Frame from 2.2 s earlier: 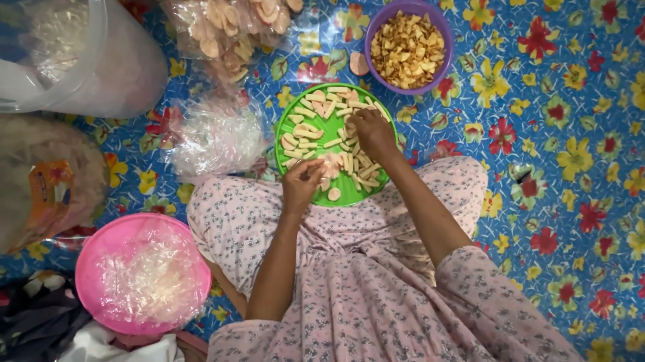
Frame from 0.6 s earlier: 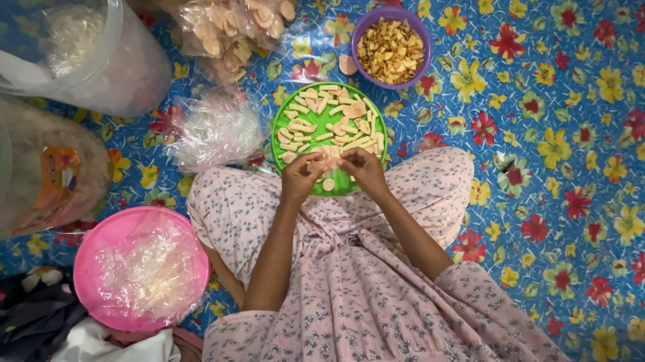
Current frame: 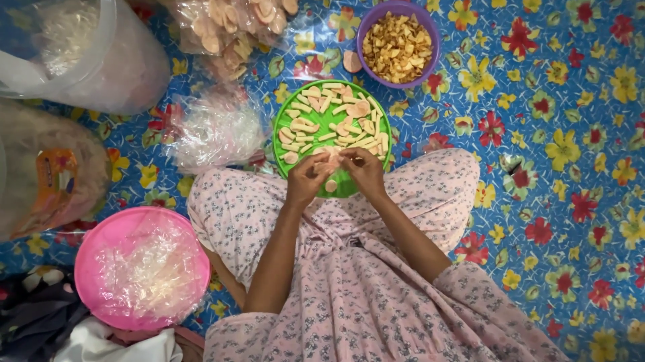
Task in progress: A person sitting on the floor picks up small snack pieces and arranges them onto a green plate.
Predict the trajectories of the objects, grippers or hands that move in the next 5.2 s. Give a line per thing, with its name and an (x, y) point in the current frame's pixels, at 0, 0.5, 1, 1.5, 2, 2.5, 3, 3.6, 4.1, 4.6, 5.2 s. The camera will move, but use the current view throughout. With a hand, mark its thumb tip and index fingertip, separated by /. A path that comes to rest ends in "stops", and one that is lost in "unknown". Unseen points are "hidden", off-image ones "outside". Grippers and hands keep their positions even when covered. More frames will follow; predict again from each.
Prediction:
right hand: (340, 159)/(343, 153) (344, 155)/(344, 152) (349, 132)/(340, 116) (348, 142)/(342, 131) (349, 151)/(348, 143) (348, 154)/(355, 149) (348, 158)/(355, 154) (347, 157)/(352, 153) (344, 156)/(349, 151) (340, 163)/(340, 154) (338, 170)/(336, 160)

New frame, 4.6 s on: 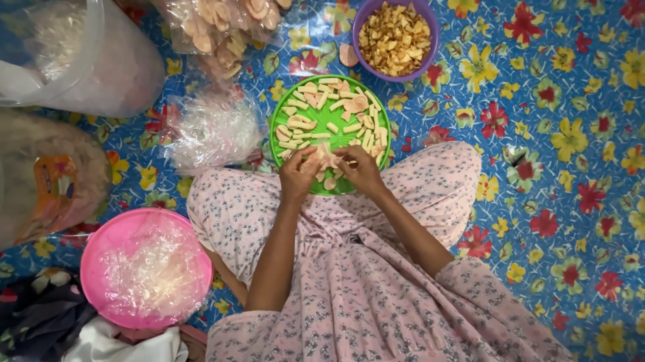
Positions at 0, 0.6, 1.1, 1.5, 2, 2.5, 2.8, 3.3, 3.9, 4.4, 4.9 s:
small clear plastic bag: (324, 158) (325, 159) (333, 164) (329, 162) (325, 163) (330, 162) (331, 161) (329, 160) (328, 162) (328, 167) (330, 172)
left hand: (323, 163)/(317, 148) (324, 166)/(315, 150) (331, 171)/(326, 157) (325, 166)/(321, 161) (323, 164)/(318, 160) (326, 166)/(322, 162) (330, 168)/(324, 155) (331, 173)/(318, 145) (329, 168)/(322, 153) (320, 163)/(319, 158) (327, 171)/(324, 168)
right hand: (335, 161)/(335, 152) (333, 168)/(331, 158) (342, 156)/(338, 159) (344, 154)/(342, 157) (342, 168)/(341, 156) (343, 159)/(347, 153) (340, 162)/(343, 155) (337, 160)/(340, 153) (340, 162)/(339, 159) (332, 165)/(332, 157) (334, 169)/(335, 167)

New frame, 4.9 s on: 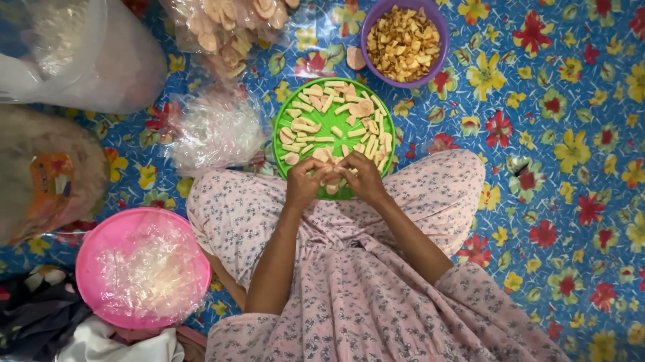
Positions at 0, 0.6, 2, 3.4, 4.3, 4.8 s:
small clear plastic bag: hidden hidden hidden (205, 115) (288, 144) (298, 148)
left hand: (330, 170)/(327, 167) (334, 175)/(332, 173) (218, 125)/(212, 118) (202, 109)/(199, 116) (246, 139)/(249, 139) (215, 128)/(188, 116)
right hand: (336, 169)/(338, 167) (353, 174)/(354, 171) (349, 167)/(349, 162) (348, 168)/(348, 163) (320, 136)/(321, 141) (330, 134)/(329, 139)

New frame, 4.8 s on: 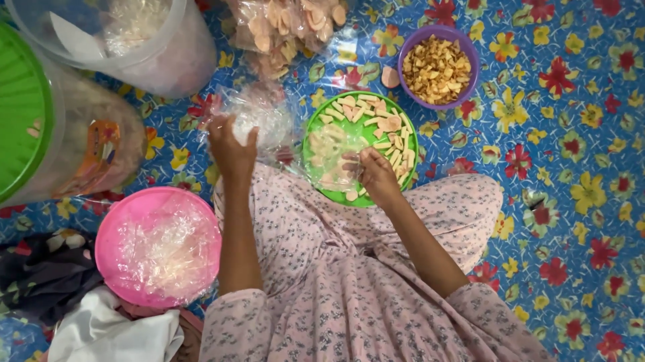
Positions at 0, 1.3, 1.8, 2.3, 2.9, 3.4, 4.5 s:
small clear plastic bag: (332, 161) (362, 185) (351, 172) (352, 173) (361, 179) (363, 177) (365, 182)
left hand: (257, 130)/(235, 115) (359, 178)/(354, 178) (342, 165)/(337, 168) (343, 167)/(328, 153) (358, 183)/(358, 179) (359, 177)/(356, 177) (365, 191)/(362, 172)
right hand: (365, 153)/(364, 157) (374, 175)/(372, 178) (365, 182)/(365, 180) (372, 174)/(372, 173) (365, 181)/(365, 181) (373, 176)/(372, 176) (372, 188)/(367, 184)

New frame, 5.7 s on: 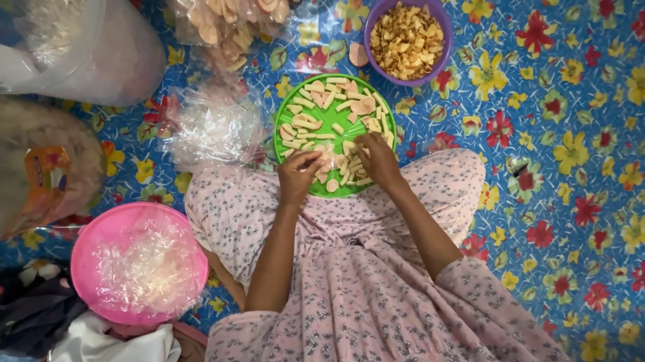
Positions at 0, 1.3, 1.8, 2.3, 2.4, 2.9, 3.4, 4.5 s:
bunch of pale snack sticks: hidden hidden hidden hidden (355, 162) (344, 154) (333, 155) (299, 162)
left hand: (326, 163)/(320, 153) (327, 166)/(324, 156) (325, 160)/(320, 150) (324, 160)/(319, 151) (324, 160)/(319, 151) (326, 163)/(320, 152) (326, 170)/(323, 155) (314, 157)/(309, 148)
right hand: (358, 150)/(356, 141) (352, 158)/(352, 154) (346, 170)/(342, 157) (349, 163)/(349, 158) (351, 162)/(350, 157) (350, 157)/(349, 150) (346, 163)/(346, 156) (346, 148)/(343, 142)

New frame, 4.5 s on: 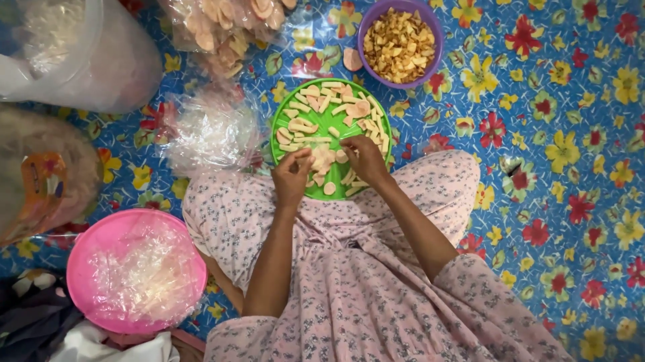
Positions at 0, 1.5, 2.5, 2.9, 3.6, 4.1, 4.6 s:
small clear plastic bag: (321, 155) (331, 158) (317, 152) (303, 146) (302, 148) (319, 153) (324, 158)
bunch of pale snack sticks: (298, 164) (327, 158) (296, 160) (288, 157) (286, 154) (310, 155) (320, 158)
left hand: (314, 158)/(309, 150) (329, 169)/(326, 154) (307, 151)/(301, 141) (297, 148)/(289, 140) (296, 146)/(288, 139) (320, 155)/(313, 142) (328, 165)/(322, 146)
right hand: (345, 149)/(342, 143) (344, 160)/(343, 154) (346, 145)/(349, 140) (338, 148)/(335, 141) (323, 146)/(318, 139) (338, 150)/(340, 144) (336, 160)/(338, 152)

